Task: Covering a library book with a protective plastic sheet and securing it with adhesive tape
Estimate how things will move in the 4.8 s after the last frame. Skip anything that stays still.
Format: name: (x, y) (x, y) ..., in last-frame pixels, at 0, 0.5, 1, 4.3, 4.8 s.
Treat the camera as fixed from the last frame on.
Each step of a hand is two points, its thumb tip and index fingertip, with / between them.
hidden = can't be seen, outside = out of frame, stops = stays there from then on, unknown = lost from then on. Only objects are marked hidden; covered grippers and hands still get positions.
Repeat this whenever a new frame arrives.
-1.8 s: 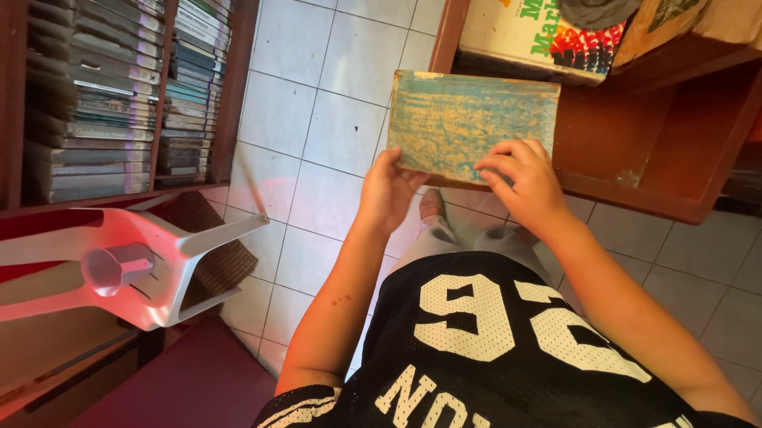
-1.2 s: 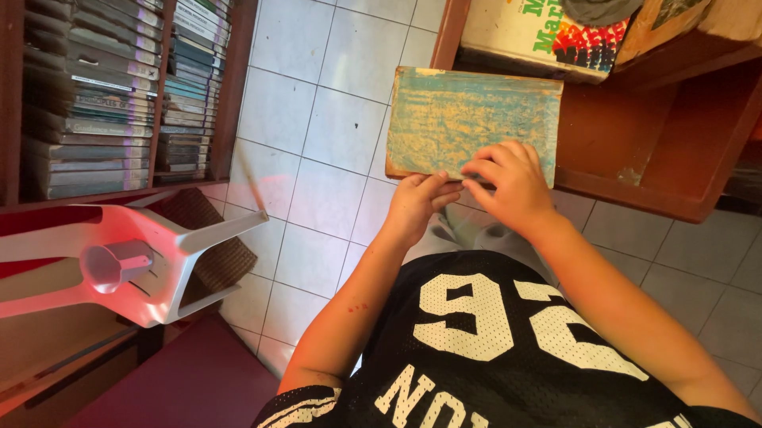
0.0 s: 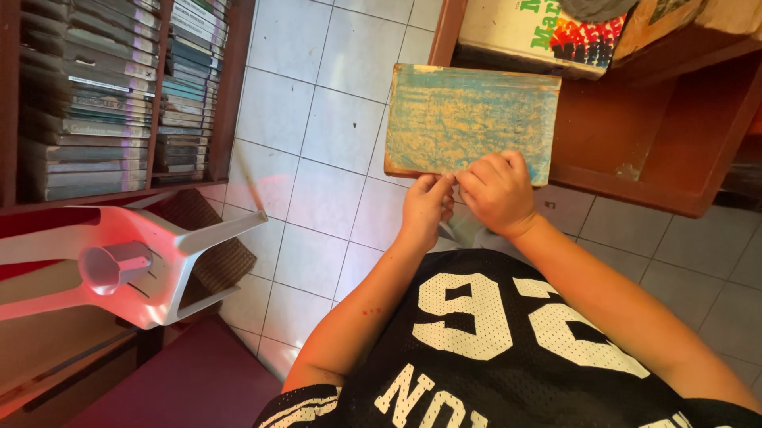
strip of clear adhesive tape: hidden hidden hidden outside (657, 227)
left hand: (451, 175)/(452, 183) (446, 175)/(447, 186) (436, 176)/(440, 181) outside (636, 232)/(639, 229)
right hand: (463, 173)/(463, 179) (466, 174)/(460, 178) (484, 192)/(479, 187) unknown

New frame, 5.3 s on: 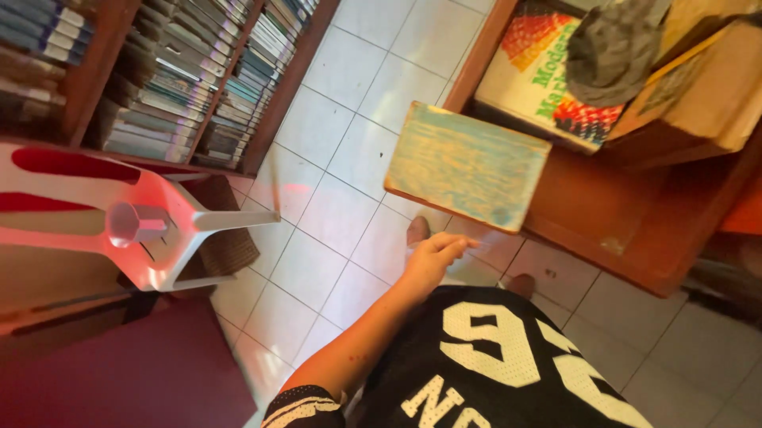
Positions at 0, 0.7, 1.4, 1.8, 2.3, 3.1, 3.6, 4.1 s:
strip of clear adhesive tape: (479, 243) (421, 207) (422, 194) (418, 196) (420, 195) (419, 193) hidden hidden
left hand: (467, 242)/(475, 241) (413, 209)/(415, 201) (417, 188)/(412, 191) (411, 190)/(403, 188) (411, 187)/(400, 189) (413, 195)/(387, 173) (383, 186)/(382, 174) (406, 192)/(409, 192)
right hand: (690, 300)/(689, 272) (428, 216)/(426, 210) (431, 198)/(433, 193) (426, 199)/(434, 177) (429, 200)/(440, 188) (429, 197)/(444, 189) (451, 213)/(453, 198) (447, 208)/(448, 203)

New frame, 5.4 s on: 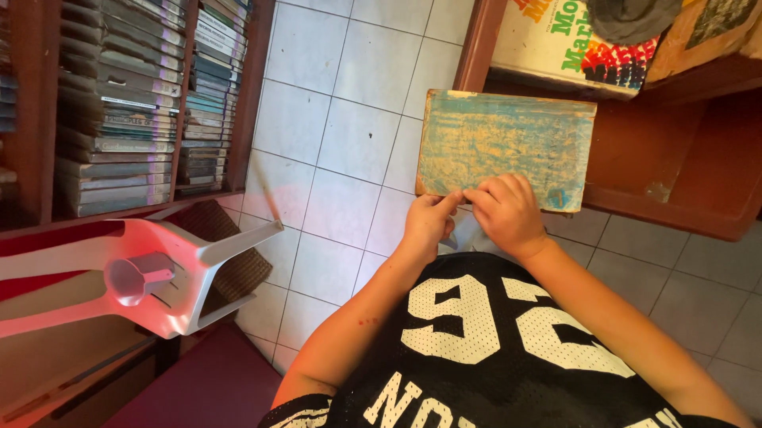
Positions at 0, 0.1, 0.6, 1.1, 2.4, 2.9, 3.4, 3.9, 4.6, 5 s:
strip of clear adhesive tape: hidden hidden hidden hidden hidden hidden hidden hidden (482, 232) (438, 187)
left hand: (461, 191)/(459, 203) (457, 190)/(454, 203) (448, 189)/(444, 204) (439, 176)/(422, 173) (379, 163)/(387, 178) (759, 248)/outside outside (742, 288)/(748, 290) (470, 226)/(471, 220) (429, 189)/(427, 180)
right hand: (475, 194)/(469, 195) (476, 195)/(469, 197) (474, 197)/(466, 196) (473, 198)/(466, 196) (522, 223)/(515, 220) outside outside outside (503, 235)/(492, 228) (442, 182)/(437, 169)

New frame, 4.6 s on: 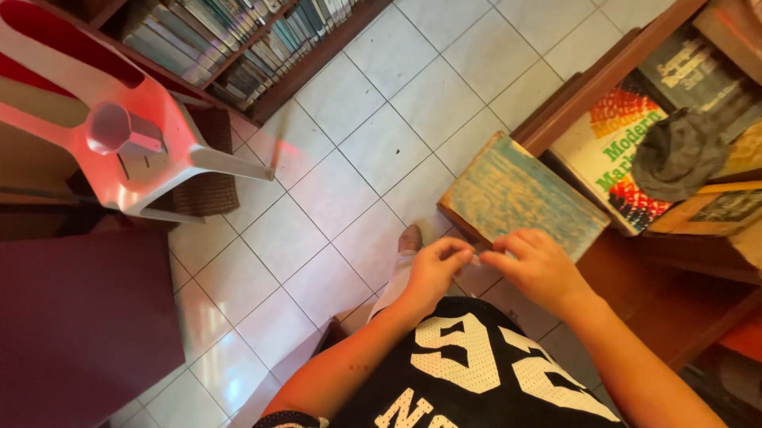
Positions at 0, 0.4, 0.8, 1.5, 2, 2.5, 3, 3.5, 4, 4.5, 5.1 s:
strip of clear adhesive tape: (476, 258) (457, 207) (454, 202) (452, 195) (454, 193) (455, 193) (456, 194) (458, 194) (456, 192) stops
left hand: (465, 251)/(468, 247) (450, 205)/(452, 197) (453, 199)/(448, 200) (451, 198)/(444, 198) (454, 194)/(446, 196) (455, 195)/(447, 200) (455, 196)/(447, 200) (460, 201)/(452, 201) (458, 204)/(451, 205) (452, 191)/(447, 200) (453, 194)/(441, 203)
right hand: (498, 263)/(489, 257) (462, 206)/(464, 194) (459, 202)/(465, 191) (474, 206)/(463, 190) (459, 201)/(462, 187) (460, 197)/(463, 186) (459, 199)/(463, 186) (469, 201)/(464, 185) (466, 202)/(460, 185) (460, 196)/(460, 184) (456, 197)/(461, 183)

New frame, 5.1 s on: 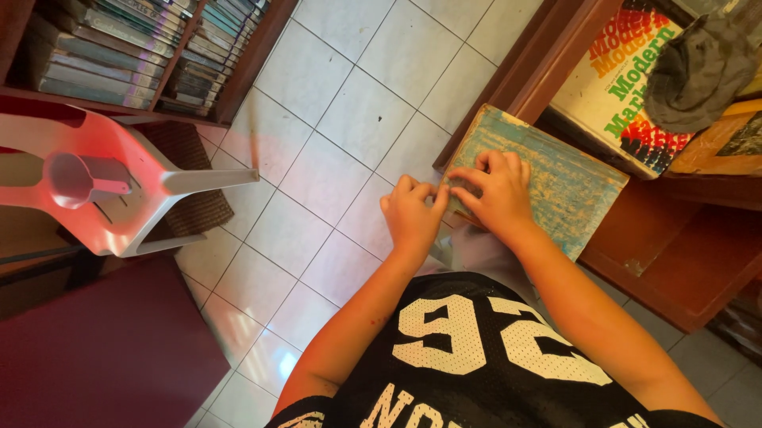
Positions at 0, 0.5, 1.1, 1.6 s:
left hand: (447, 189)/(436, 201) (455, 195)/(436, 189) (439, 194)/(429, 191) (440, 205)/(439, 211)
right hand: (451, 191)/(453, 176) (455, 192)/(463, 177) (465, 192)/(450, 177) (462, 208)/(454, 163)

